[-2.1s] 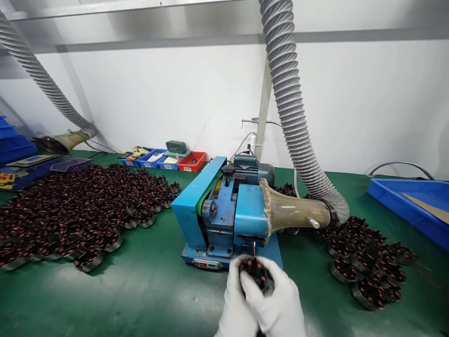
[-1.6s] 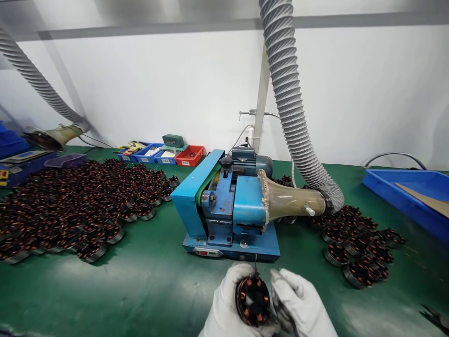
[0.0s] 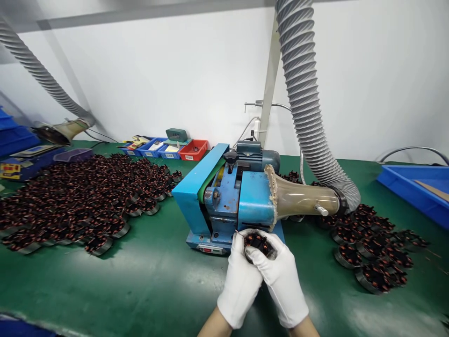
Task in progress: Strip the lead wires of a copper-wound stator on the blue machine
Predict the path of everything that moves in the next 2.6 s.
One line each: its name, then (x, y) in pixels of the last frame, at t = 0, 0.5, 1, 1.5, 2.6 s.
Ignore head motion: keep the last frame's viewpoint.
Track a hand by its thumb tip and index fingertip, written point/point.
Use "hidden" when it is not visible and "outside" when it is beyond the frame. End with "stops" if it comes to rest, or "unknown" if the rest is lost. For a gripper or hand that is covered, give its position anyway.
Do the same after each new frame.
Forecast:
copper-wound stator: (258, 248) (252, 306) (248, 312) (247, 308) hidden
right hand: (248, 243)/(251, 233) (280, 330)/(272, 289) (308, 310)/(298, 317) (300, 329)/(288, 300) (301, 295)/(287, 289)

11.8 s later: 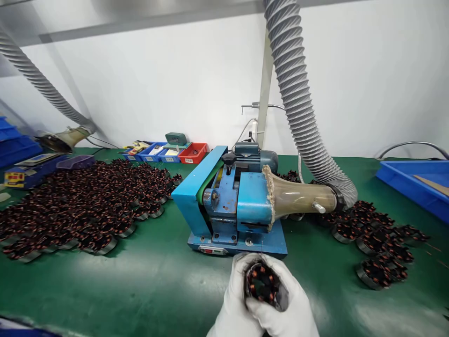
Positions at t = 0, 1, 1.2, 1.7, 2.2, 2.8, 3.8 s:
copper-wound stator: (264, 286) (275, 335) (265, 322) (275, 331) (269, 334) outside (254, 244)
right hand: (254, 290)/(257, 257) (288, 276)/(295, 308) (279, 314)/(282, 295) (286, 281)/(285, 290) outside (299, 282)/(293, 280) (251, 237)/(253, 232)

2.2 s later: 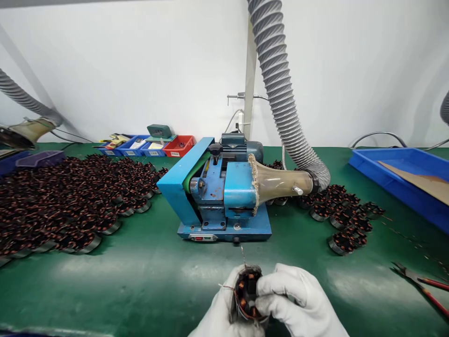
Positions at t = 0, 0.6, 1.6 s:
copper-wound stator: (251, 295) (260, 309) (240, 226)
left hand: (258, 309)/(255, 274) (254, 284)/(255, 277) (250, 227)/(239, 215)
right hand: (259, 305)/(256, 307) (276, 249)/(272, 250) (237, 221)/(239, 216)

